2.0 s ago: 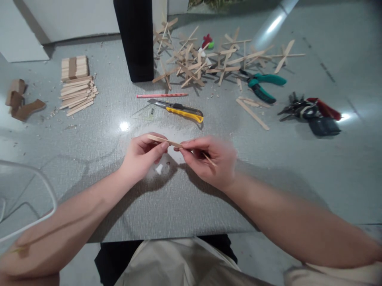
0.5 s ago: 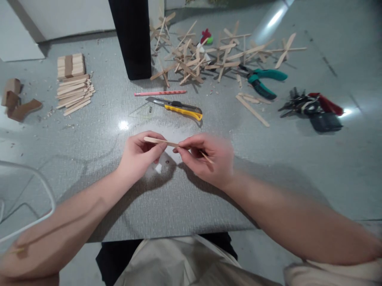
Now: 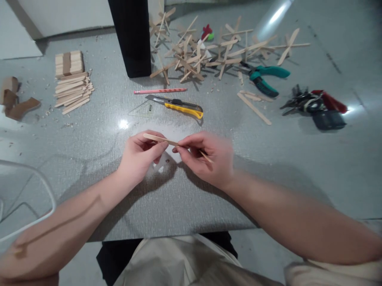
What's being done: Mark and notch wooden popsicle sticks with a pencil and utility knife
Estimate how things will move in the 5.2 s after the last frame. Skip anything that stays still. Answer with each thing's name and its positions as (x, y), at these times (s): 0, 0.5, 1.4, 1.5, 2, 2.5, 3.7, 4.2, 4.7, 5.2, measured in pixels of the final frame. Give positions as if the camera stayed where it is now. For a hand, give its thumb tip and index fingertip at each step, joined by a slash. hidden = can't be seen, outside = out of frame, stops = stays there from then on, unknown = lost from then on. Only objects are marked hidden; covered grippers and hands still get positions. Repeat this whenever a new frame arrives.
flat wooden popsicle stick: (164, 141) (163, 142) (163, 142) (163, 142) (163, 144) (162, 144) (166, 144) (171, 139) (175, 144) (165, 129)
thin wooden stick: (203, 155) (202, 160) (203, 158) (203, 158) (202, 163) (201, 165) (200, 163) (209, 157) (202, 150) hidden
left hand: (169, 144)/(164, 145) (168, 145)/(165, 144) (168, 143)/(165, 145) (168, 144)/(165, 146) (167, 147)/(164, 145) (170, 147)/(166, 144) (165, 148)/(160, 139) (136, 115)/(138, 136) (169, 145)/(175, 142) (164, 139)/(164, 137)
right hand: (176, 151)/(177, 149) (176, 154)/(174, 154) (177, 153)/(176, 152) (177, 153)/(176, 153) (175, 156)/(175, 156) (176, 156)/(175, 157) (177, 154)/(176, 157) (186, 149)/(187, 149) (188, 146)/(185, 149) (211, 107)/(212, 110)

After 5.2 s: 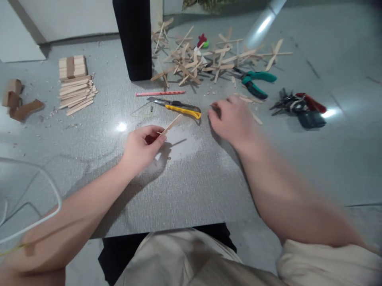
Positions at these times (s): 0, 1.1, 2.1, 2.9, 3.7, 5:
flat wooden popsicle stick: (168, 128) (163, 133) (164, 135) (162, 135) (166, 130) (174, 143)
yellow utility knife: (177, 108) hidden (188, 162) (184, 162) (210, 162) (204, 155)
left hand: (166, 137)/(166, 135) (157, 137)/(161, 136) (153, 137)/(156, 141) (152, 137)/(156, 141) (159, 133)/(160, 132) (171, 143)/(175, 144)

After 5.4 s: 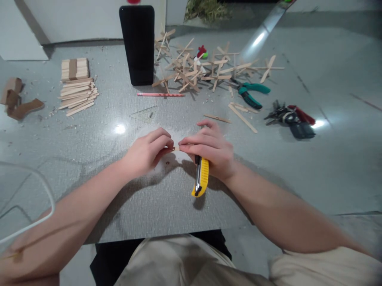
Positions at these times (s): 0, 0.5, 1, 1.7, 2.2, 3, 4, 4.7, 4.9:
flat wooden popsicle stick: (174, 148) (172, 143) (173, 144) (172, 147) (182, 119) (178, 121) (168, 141) (166, 157) (168, 158)
yellow utility knife: (201, 164) (201, 163) (202, 164) (197, 164) (205, 141) (203, 143) (195, 161) (194, 164) (194, 167)
left hand: (168, 148)/(170, 151) (137, 122)/(140, 123) (166, 144)/(169, 142) (168, 147)/(165, 149) (173, 174)/(168, 147) (136, 138)/(141, 139) (159, 144)/(164, 141) (171, 161)/(164, 157) (174, 162)/(165, 161)
right hand: (186, 148)/(179, 153) (187, 146)/(181, 150) (187, 147)/(180, 153) (185, 146)/(178, 151) (194, 122)/(192, 126) (189, 126)/(189, 129) (181, 142)/(178, 147) (185, 151)/(175, 152) (186, 153)/(175, 154)

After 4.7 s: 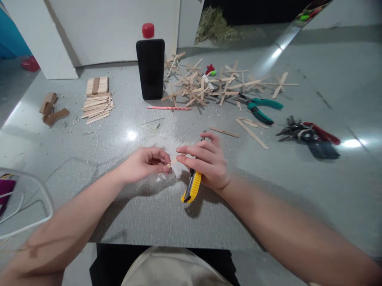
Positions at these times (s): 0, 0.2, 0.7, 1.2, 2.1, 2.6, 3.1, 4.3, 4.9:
flat wooden popsicle stick: (169, 165) (170, 167) (172, 162) (173, 157) (164, 144) (166, 146) (166, 145) (167, 145) (172, 150)
yellow utility knife: (194, 175) (194, 177) (194, 177) (193, 174) (215, 185) (201, 185) (201, 184) (200, 185) (204, 180)
left hand: (173, 170)/(168, 166) (175, 171)/(168, 170) (175, 168)/(169, 165) (171, 162)/(170, 159) (162, 150)/(165, 142) (163, 151)/(165, 145) (164, 151)/(165, 144) (163, 151)/(165, 144) (165, 159)/(172, 142)
right hand: (186, 161)/(177, 161) (186, 163)/(177, 163) (185, 159)/(177, 161) (186, 153)/(178, 155) (192, 180)/(191, 164) (179, 175)/(179, 171) (179, 173)/(179, 171) (180, 173)/(178, 171) (187, 158)/(185, 142)

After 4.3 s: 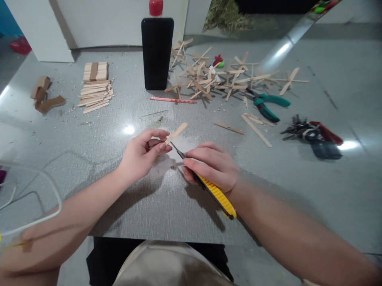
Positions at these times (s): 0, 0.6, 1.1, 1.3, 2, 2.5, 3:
flat wooden popsicle stick: (170, 138) (176, 144) (178, 153) (177, 153) (174, 153) (173, 155) (176, 159)
left hand: (166, 144)/(168, 137) (168, 153)/(176, 135) (169, 157)/(178, 144) (167, 152)/(175, 145) (142, 131)/(144, 125) (154, 144)/(168, 141) (162, 146)/(163, 143)
right hand: (184, 169)/(183, 166) (192, 152)/(193, 135) (189, 157)/(183, 158) (192, 161)/(182, 161) (191, 162)/(185, 167) (190, 164)/(184, 168) (183, 164)/(184, 171)

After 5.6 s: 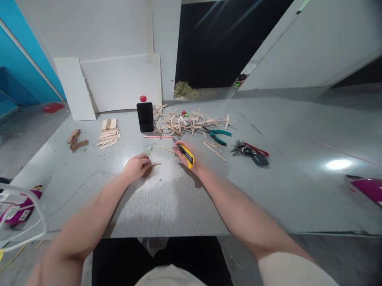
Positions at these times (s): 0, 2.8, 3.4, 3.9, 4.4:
yellow utility knife: (186, 155) hidden (198, 150) stops

